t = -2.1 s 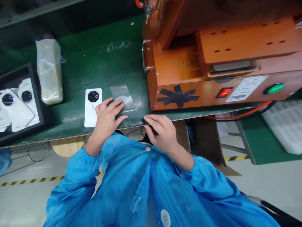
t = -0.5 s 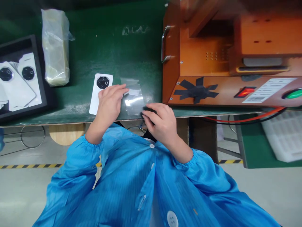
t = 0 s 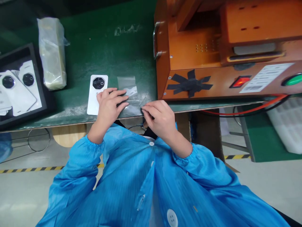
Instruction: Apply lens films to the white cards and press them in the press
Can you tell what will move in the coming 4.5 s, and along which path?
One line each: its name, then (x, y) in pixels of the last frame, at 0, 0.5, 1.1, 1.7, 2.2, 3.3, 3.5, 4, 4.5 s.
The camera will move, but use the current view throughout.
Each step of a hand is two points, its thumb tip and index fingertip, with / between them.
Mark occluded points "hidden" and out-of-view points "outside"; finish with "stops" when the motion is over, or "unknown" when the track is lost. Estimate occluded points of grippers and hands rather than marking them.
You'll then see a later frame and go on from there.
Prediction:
clear plastic film sheet: (129, 95) (128, 94) (125, 95) (123, 95) (125, 96) (137, 92) (137, 92) (137, 92) (135, 101)
left hand: (152, 101)/(152, 97) (152, 98)/(153, 100) (142, 91)/(139, 78) (146, 93)/(138, 73) (141, 86)/(142, 73) (158, 123)/(156, 120) (164, 126)/(161, 126) (164, 136)/(163, 134) (160, 124)/(152, 119)
right hand: (168, 108)/(164, 108) (156, 97)/(153, 99) (159, 95)/(154, 93) (156, 100)/(164, 94) (163, 109)/(168, 104) (178, 122)/(182, 121) (179, 122)/(183, 122) (173, 119)/(179, 121) (173, 123)/(180, 123)

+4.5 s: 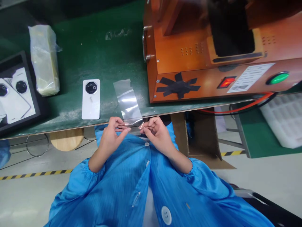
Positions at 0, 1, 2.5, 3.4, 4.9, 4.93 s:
white card with black lens ring: (91, 100) (91, 100) (91, 100) (106, 109) stops
clear plastic film sheet: (129, 106) (131, 112) (144, 112) stops
small clear lens film: hidden hidden (105, 102) (98, 96) (103, 97) (103, 97)
left hand: (155, 127)/(147, 122) (155, 116)/(152, 105) (130, 100)/(131, 103) (123, 113)/(119, 105) stops
right hand: (166, 125)/(174, 125) (164, 132)/(168, 129) (135, 102)/(127, 85) (118, 86)/(124, 89) (125, 86)/(127, 83) (125, 85)/(126, 82)

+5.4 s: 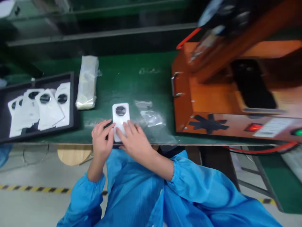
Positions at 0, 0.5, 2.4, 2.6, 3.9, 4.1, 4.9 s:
white card with black lens ring: (121, 121) (249, 163) (240, 63) (242, 67) (215, 67) (211, 73) (210, 70)
white card with black lens ring: hidden hidden (186, 131) (175, 140) (164, 147) (159, 147) hidden
small clear lens film: (121, 110) (218, 138) hidden hidden hidden hidden hidden
left hand: (133, 129)/(137, 124) (237, 96)/(237, 99) (216, 133)/(203, 132) (206, 140)/(194, 139) (199, 146)/(189, 147) (194, 147)/(185, 148) (209, 147)/(205, 152)
right hand: (142, 144)/(140, 130) outside/(296, 183) (268, 87)/(252, 82) (276, 98)/(257, 87) (254, 82)/(251, 77) (256, 70)/(253, 60) outside

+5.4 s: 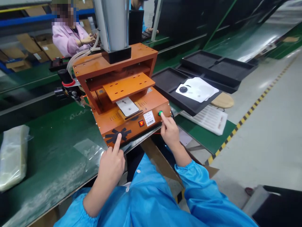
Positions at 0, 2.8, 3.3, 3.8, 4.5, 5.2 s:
white card with black lens ring: hidden outside (46, 194) (45, 199) stops
small clear lens film: hidden hidden hidden hidden (87, 164) (95, 165)
left hand: (144, 151)/(143, 156) outside (79, 177)/(77, 177) (115, 144)/(109, 134) (113, 153)/(110, 147) (116, 149)/(116, 144)
right hand: (188, 121)/(183, 111) (160, 169)/(155, 173) (137, 175)/(129, 168) (135, 175)/(127, 163) (120, 146)/(111, 143) (118, 147)/(114, 150)

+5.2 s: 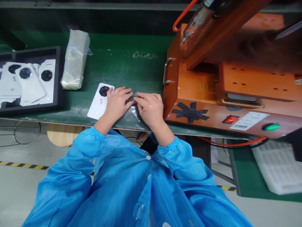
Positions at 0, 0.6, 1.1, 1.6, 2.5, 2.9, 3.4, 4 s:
white card with black lens ring: (100, 101) (100, 101) (100, 101) (104, 110) (105, 109) (104, 109) (104, 110) (97, 114)
small clear lens film: (134, 100) (129, 101) (111, 110) (110, 97) (113, 99) (113, 99) (112, 101) (97, 103)
left hand: (157, 100)/(158, 94) (156, 108)/(154, 92) (132, 106)/(131, 107) (133, 119)/(129, 108) (134, 119)/(128, 108) (134, 119)/(128, 108) (134, 120)/(128, 109) (123, 129)/(130, 121)
right hand: (162, 99)/(156, 100) (161, 100)/(156, 101) (131, 104)/(141, 107) (132, 92)/(138, 96) (133, 91)/(136, 94) (134, 92)/(137, 95) (135, 92)/(136, 91) (137, 129)/(133, 123)

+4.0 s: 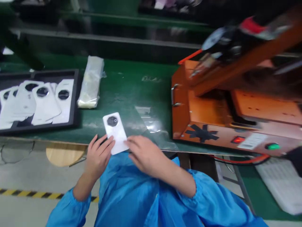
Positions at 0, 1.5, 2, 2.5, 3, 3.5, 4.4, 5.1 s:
white card with black lens ring: hidden hidden (239, 75) (189, 131) (174, 146) (168, 146) hidden (226, 138)
white card with black lens ring: (116, 133) outside (291, 113) (252, 83) (219, 91) (215, 93) (235, 82) hidden
small clear lens film: (112, 121) (268, 84) hidden hidden hidden hidden hidden hidden
right hand: (153, 148)/(148, 141) outside/(291, 125) outside/(286, 120) (267, 110)/(252, 99) (237, 89)/(236, 82) (235, 86)/(232, 81) (283, 152)/(279, 135) (274, 182)/(250, 172)

